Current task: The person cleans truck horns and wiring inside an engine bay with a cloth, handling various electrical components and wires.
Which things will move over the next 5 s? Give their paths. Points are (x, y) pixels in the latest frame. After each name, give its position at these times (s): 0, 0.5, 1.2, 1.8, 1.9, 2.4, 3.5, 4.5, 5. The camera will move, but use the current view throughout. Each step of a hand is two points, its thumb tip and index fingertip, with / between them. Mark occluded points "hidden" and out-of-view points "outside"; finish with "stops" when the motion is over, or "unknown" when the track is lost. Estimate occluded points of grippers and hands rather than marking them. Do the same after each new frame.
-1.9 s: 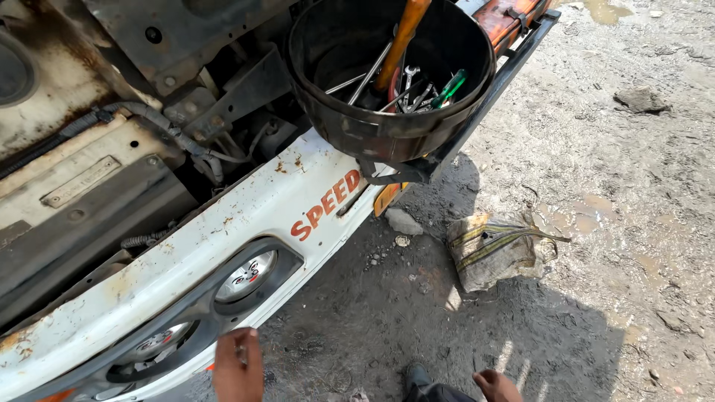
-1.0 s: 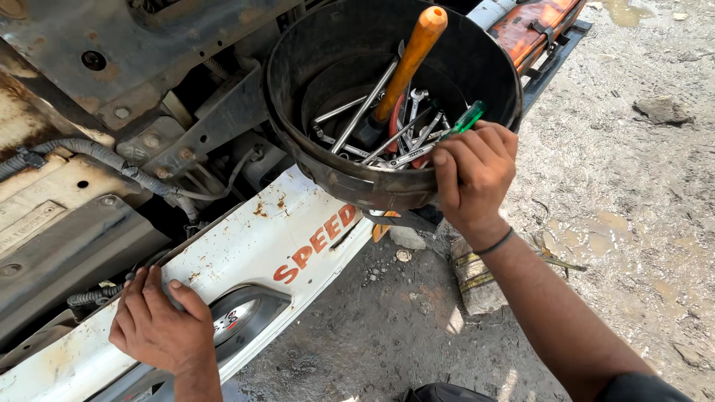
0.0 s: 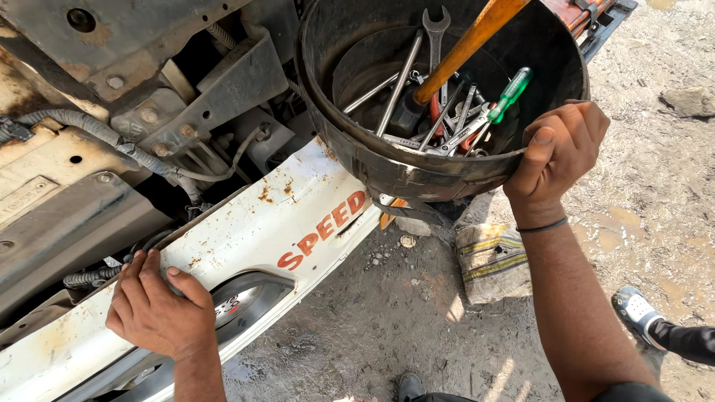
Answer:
black round tub of hand tools: (440, 85) (446, 88) (444, 64) (430, 87) stops
left hand: (165, 278)/(159, 263) (169, 251)/(154, 259) (171, 257)/(157, 266) (163, 267)/(154, 268) (163, 267)/(154, 266) (160, 258)/(152, 251) (157, 257)/(143, 250) (158, 269)/(149, 267) (151, 291)/(146, 289)
right hand: (543, 128)/(533, 144) (548, 125)/(534, 148) (523, 132)/(506, 143) (444, 224)/(450, 219) (437, 223)/(444, 218) (436, 226)/(447, 210) (450, 218)/(456, 212) (447, 218)/(452, 213) (457, 223)/(461, 215)

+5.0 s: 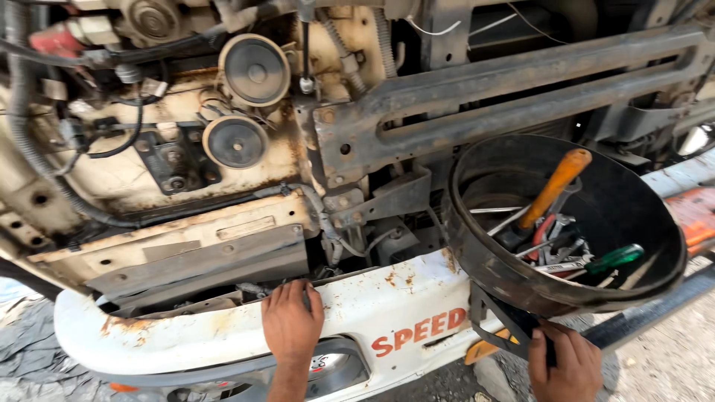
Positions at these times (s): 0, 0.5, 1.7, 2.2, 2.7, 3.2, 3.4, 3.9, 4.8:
left hand: (310, 287)/(305, 286) (305, 291)/(301, 295) stops
right hand: (539, 332)/(543, 328) (546, 331)/(548, 328) (541, 333)/(549, 332) (553, 343)/(554, 345) (550, 338)/(554, 341) (553, 340)/(558, 347) (553, 343)/(559, 348) (553, 341)/(559, 343) (550, 356)/(548, 352)

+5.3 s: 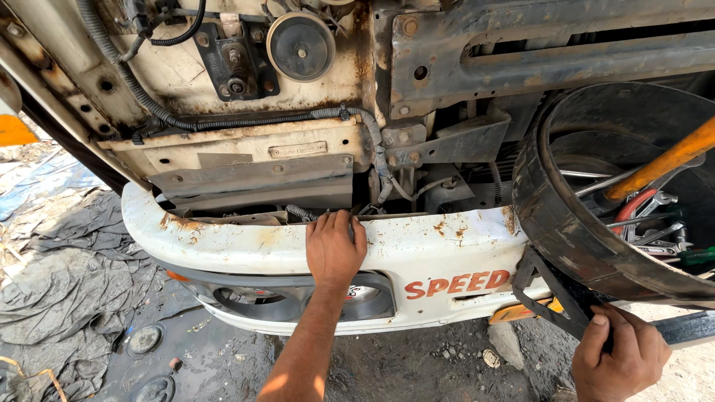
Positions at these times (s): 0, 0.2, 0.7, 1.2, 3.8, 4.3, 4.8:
right hand: (604, 332)/(597, 322) (604, 330)/(598, 320) (607, 330)/(600, 321) (604, 326)/(597, 320) (611, 313)/(622, 311) (608, 318)/(618, 315) (614, 320)/(624, 319)

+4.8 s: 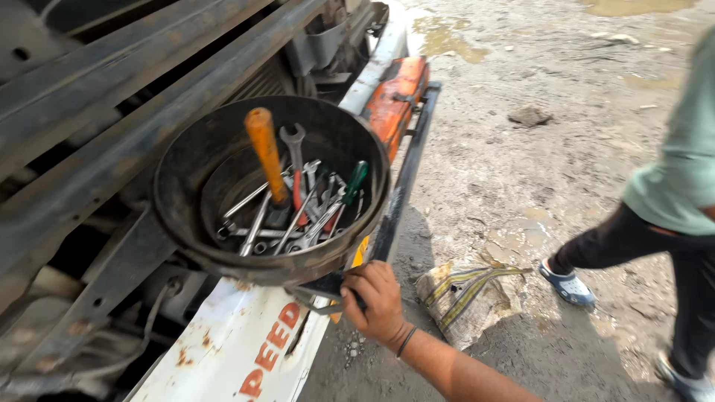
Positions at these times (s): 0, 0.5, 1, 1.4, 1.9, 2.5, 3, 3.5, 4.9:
right hand: (344, 289)/(346, 283) (333, 294)/(333, 290) (353, 298)/(353, 300) outside outside outside outside outside outside

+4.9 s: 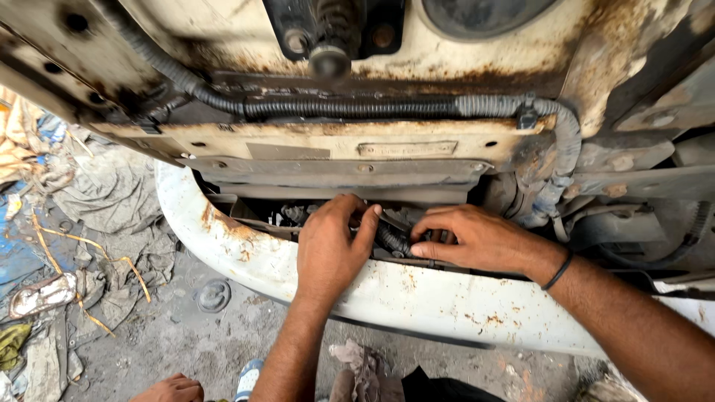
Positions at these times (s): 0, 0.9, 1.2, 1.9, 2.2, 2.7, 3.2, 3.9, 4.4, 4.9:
pinkish-beige and white cloth: (360, 375) (360, 375) (360, 375) hidden hidden hidden hidden hidden (381, 232) (567, 125)
left hand: (375, 209)/(362, 216) (369, 215)/(356, 221) (367, 225)/(355, 230) (339, 212)/(342, 227) (323, 211)/(331, 227) (365, 228)/(351, 235) (361, 230)/(350, 243) (468, 365)/(438, 327) outside/(480, 391) (351, 224)/(333, 219)
right hand: (415, 255)/(415, 239) (421, 242)/(447, 248) (422, 244)/(442, 243) (419, 240)/(428, 238) (419, 248)/(427, 233) (416, 246)/(415, 239) (423, 238)/(411, 218) (441, 269)/(445, 259) (486, 300)/(453, 273) unknown

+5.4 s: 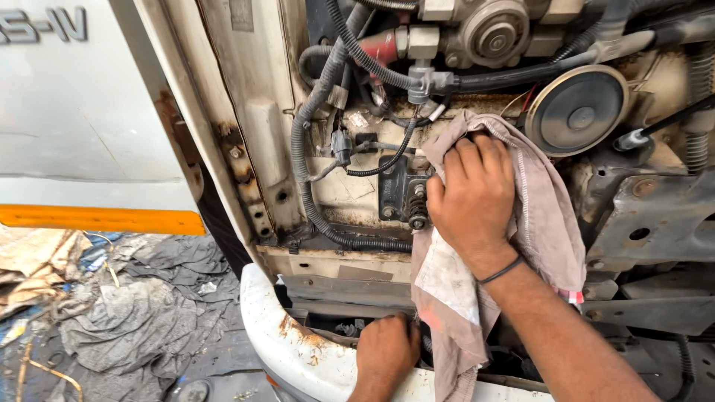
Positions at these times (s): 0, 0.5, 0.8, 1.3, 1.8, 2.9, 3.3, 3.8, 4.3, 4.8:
pinkish-beige and white cloth: (486, 229) (465, 244) (470, 247) (463, 252) (446, 253) (449, 256) (440, 240) (436, 278) (455, 260) (451, 251)
left hand: (417, 326)/(402, 330) (414, 325)/(402, 334) (416, 337)/(405, 341) (414, 335)/(403, 336) (409, 340)/(403, 329) (406, 340)/(404, 338) (394, 312)/(405, 311) (408, 327)/(404, 332) (419, 340)/(412, 337) (384, 263)/(376, 280)
right hand: (438, 174)/(446, 154) (411, 180)/(423, 159) (412, 174)/(428, 159) (431, 179)/(444, 163) (426, 166)/(435, 148) (451, 163)/(468, 143) (427, 157)/(446, 123) (391, 231)/(385, 199) (437, 173)/(450, 143) (438, 174)/(447, 139)

